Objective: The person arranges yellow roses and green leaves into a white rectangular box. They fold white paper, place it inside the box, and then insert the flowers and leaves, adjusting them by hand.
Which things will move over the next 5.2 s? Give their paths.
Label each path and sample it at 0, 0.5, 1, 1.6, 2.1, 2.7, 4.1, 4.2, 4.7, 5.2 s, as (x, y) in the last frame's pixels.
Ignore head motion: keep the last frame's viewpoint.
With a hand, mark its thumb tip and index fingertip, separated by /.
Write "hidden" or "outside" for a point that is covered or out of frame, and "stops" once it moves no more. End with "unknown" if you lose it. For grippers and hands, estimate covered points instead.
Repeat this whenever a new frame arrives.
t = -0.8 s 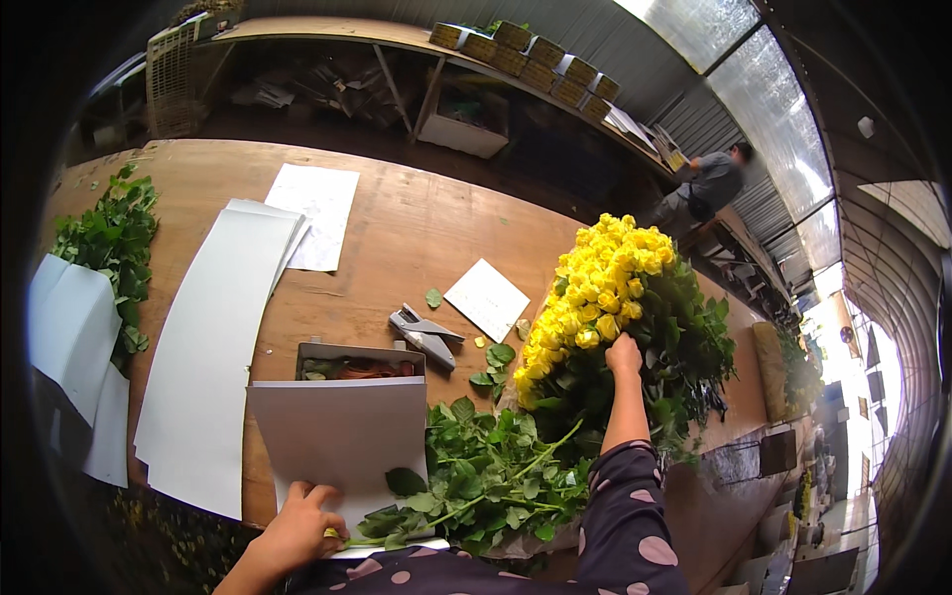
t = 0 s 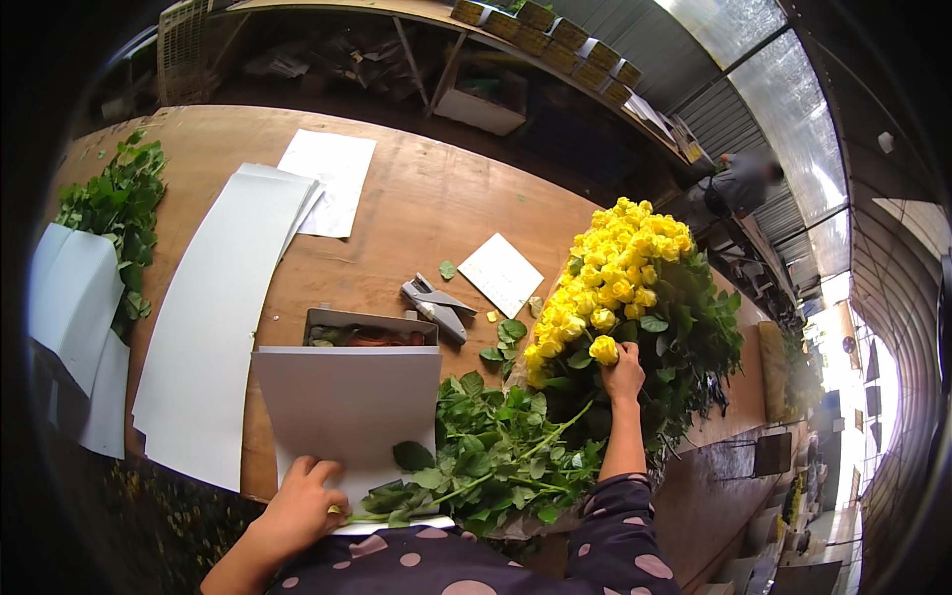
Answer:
folded white wrapping sheet: (350, 416) (355, 405) (353, 404) (351, 415) (359, 409) (355, 409) (347, 397) (344, 397) (339, 402) (356, 404)
first pair of yellow roses: (607, 357) (610, 348) (682, 376) (667, 415) (684, 513) (632, 338) (350, 464) (347, 465) (332, 475) (363, 475)
left hand: (339, 522)/(344, 514) (343, 517)/(346, 510) (340, 516)/(346, 512) (359, 536)/(353, 531) (361, 535)/(353, 521) (356, 538)/(348, 522) (381, 534)/(368, 512) (379, 532)/(365, 511) (362, 527)/(357, 490) (334, 515)/(337, 491)
right hand: (606, 361)/(613, 347) (606, 357)/(620, 339) (679, 370)/(678, 360) (671, 430)/(689, 409) (705, 481)/(719, 479) (619, 345)/(632, 345) (379, 482)/(367, 447) (374, 483)/(365, 448) (365, 484)/(348, 455) (530, 340)/(533, 336)

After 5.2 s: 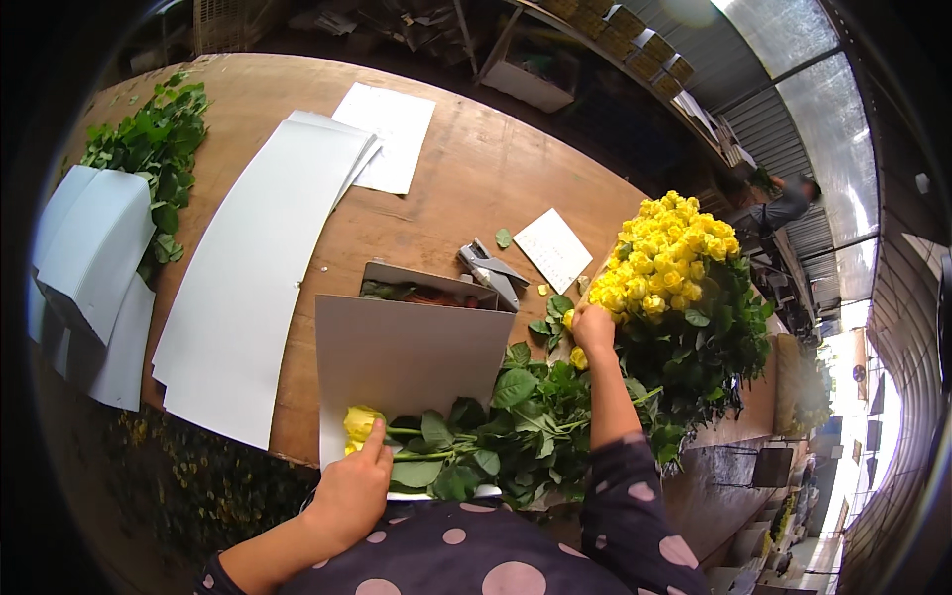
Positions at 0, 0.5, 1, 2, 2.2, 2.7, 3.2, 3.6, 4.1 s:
folded white wrapping sheet: (409, 364) (402, 368) (403, 370) (402, 361) (404, 364) (384, 342) (378, 345) (370, 351) (373, 338)
first pair of yellow roses: (409, 439) (410, 437) (408, 438) (411, 439) (411, 440) (364, 424) (375, 432) (372, 437) (365, 412)
second pair of yellow roses: hidden (686, 307) (605, 337) (800, 427) (819, 454) (408, 407) (390, 392) (384, 388) (384, 372)
left hand: (375, 479)/(380, 455) (370, 481)/(374, 458) (369, 480)/(373, 460) (365, 467)/(371, 457) (367, 464)/(371, 456) (386, 471)/(385, 464) (409, 478)/(403, 455) (407, 474)/(398, 453) (395, 457)/(393, 439)
right hand: (575, 316)/(577, 313) (673, 309)/(677, 313) (609, 351)/(610, 345) (840, 416)/(842, 404) (859, 441)/(862, 450) (445, 401)/(426, 372) (422, 415)/(417, 394) (414, 403)/(410, 396) (422, 380)/(421, 369)

